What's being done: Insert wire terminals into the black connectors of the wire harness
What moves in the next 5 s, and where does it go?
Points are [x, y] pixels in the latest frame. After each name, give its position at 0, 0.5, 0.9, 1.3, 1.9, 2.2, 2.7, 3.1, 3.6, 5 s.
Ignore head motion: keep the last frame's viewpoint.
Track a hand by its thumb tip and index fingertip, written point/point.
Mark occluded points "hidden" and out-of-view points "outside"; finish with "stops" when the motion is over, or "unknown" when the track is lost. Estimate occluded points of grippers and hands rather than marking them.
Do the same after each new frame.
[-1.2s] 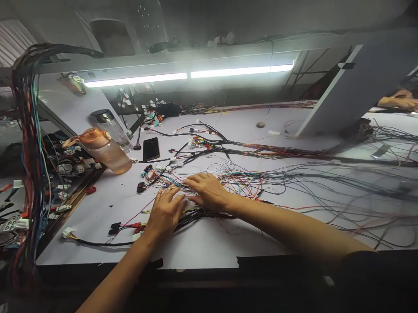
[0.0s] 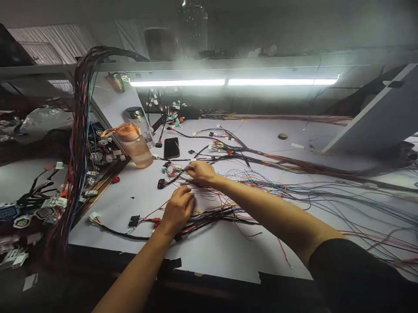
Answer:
black-sleeved wire harness with white plugs: [202, 219] [202, 219] [202, 219] [202, 219] [205, 213] [204, 212] [208, 211] [216, 210] [214, 212] [211, 213]
black connector with yellow and orange wires: [167, 164] [193, 150] [194, 151] [194, 151] [194, 151] [194, 151] [194, 151] [194, 151] [194, 151] [195, 142]
bundle of loose multicolored wires: [245, 181] [223, 183] [260, 182] [278, 189] [259, 187] stops
left hand: [193, 198]/[196, 196] [184, 193]/[183, 185] [190, 191]/[190, 183] [204, 176]/[201, 173] [175, 243]/[178, 221] [163, 224]/[158, 203] [201, 221]/[202, 202] [215, 217]/[217, 207] [220, 204]/[217, 194] [199, 165]/[197, 160]
right hand: [189, 172]/[188, 172] [199, 166]/[200, 165] [228, 196]/[226, 183] [248, 195]/[244, 188] [248, 229]/[243, 222] [248, 225]/[247, 229] [244, 225]/[245, 226] [244, 224]/[245, 222] [240, 222]/[236, 212] [241, 220]/[235, 212]

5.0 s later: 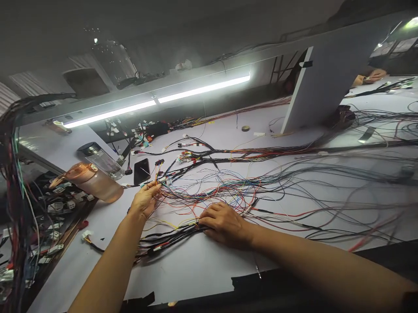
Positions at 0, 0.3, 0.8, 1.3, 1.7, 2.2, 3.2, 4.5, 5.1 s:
black connector with yellow and orange wires: [159, 163] [141, 168] [140, 175] [96, 238] [92, 246] [112, 218] [109, 216] [110, 219] [114, 218]
bundle of loose multicolored wires: [225, 186] [225, 186] [225, 186] [225, 186] [225, 186] [225, 186] [225, 186] [213, 192] [184, 188]
left hand: [161, 187]/[158, 184] [155, 196]/[149, 193] [159, 206]/[153, 203] [92, 250]/[117, 218] [98, 235]/[108, 228] [105, 215]/[114, 209] [97, 220]/[115, 205] [101, 225]/[119, 207] [106, 223]/[122, 207]
right hand: [206, 233]/[200, 226] [205, 233]/[199, 227] [161, 212]/[162, 198] [122, 236]/[128, 241] [167, 246]/[164, 232] [167, 199]/[165, 195] [214, 180]/[215, 182] [246, 185]/[246, 185] [201, 172]/[203, 172]

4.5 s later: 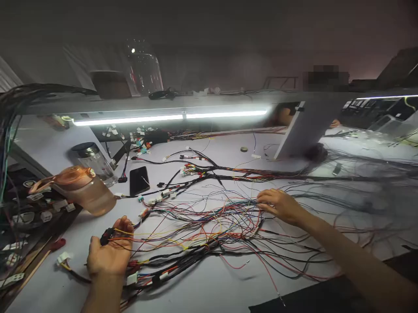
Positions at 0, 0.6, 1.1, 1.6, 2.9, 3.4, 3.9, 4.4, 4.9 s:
black connector with yellow and orange wires: [107, 236] [112, 235] [108, 233] hidden [111, 225] [110, 226] [118, 230] [119, 230] [121, 228]
black-sleeved harness branch with black connector: [135, 158] [135, 158] [135, 158] [135, 158] [120, 222] [122, 225] [128, 228] [126, 232] [128, 228]
bundle of loose multicolored wires: [229, 210] [208, 205] stops
left hand: [93, 243]/[119, 222] [99, 241]/[123, 221] [101, 237]/[122, 219] unknown
right hand: [258, 205]/[257, 205] [216, 189]/[216, 189] [210, 161]/[208, 162] [172, 160]/[174, 158] [175, 180]/[173, 175] [125, 222]/[126, 213] [132, 227]/[136, 223] [133, 223]/[138, 223] [134, 222]/[139, 220]

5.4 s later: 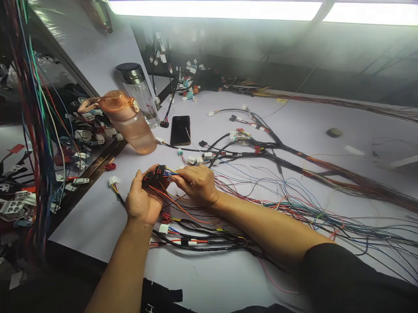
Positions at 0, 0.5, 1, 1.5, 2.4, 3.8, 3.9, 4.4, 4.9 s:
black connector with yellow and orange wires: [150, 180] [147, 181] [151, 185] [153, 186] [148, 176] [138, 182] [134, 184] [144, 189] [142, 191]
bundle of loose multicolored wires: [281, 207] [281, 207] [281, 207] [281, 207] [281, 207] [306, 223] [304, 222] [278, 212] [273, 211]
left hand: [138, 173]/[155, 169] [123, 180]/[151, 165] [163, 193]/[152, 168] [170, 191]/[154, 168] [150, 172]/[150, 163] [109, 177]/[138, 174] [110, 179]/[139, 176] [122, 185]/[149, 178] [118, 184]/[148, 182]
right hand: [171, 178]/[175, 177] [174, 176]/[175, 174] [174, 176]/[174, 175] [175, 176]/[174, 175] [171, 175]/[171, 172] [332, 225]/[320, 216] [323, 225]/[313, 216] [287, 224]/[279, 217] [285, 225]/[277, 218]

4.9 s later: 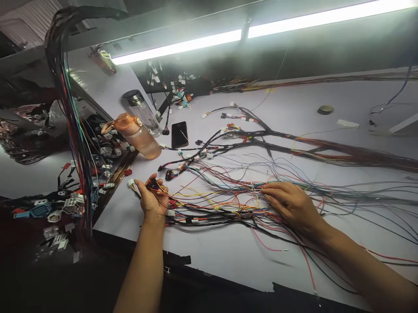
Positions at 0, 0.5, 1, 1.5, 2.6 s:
bundle of loose multicolored wires: [258, 187] [258, 187] [257, 187] [252, 188] [276, 185]
left hand: [135, 180]/[156, 177] [134, 181]/[156, 178] [135, 182]/[156, 179] [135, 181]/[157, 178] [143, 175]/[163, 169]
right hand: [268, 197]/[262, 193] [269, 196]/[263, 192] [269, 196]/[263, 192] [248, 188]/[244, 183] [182, 169]/[183, 168]

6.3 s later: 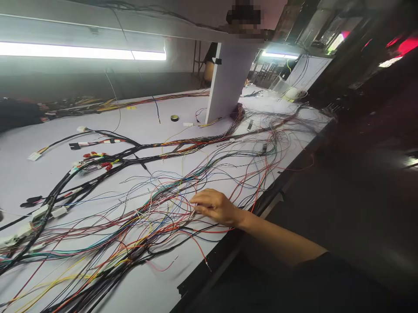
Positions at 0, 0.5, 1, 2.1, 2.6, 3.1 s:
bundle of loose multicolored wires: [167, 191] [163, 196] [151, 205] stops
right hand: [195, 209]/[189, 204] [192, 180]/[192, 181] [204, 187]/[205, 188] [175, 215]/[176, 215] [173, 228]/[175, 228] [156, 235]/[161, 231]

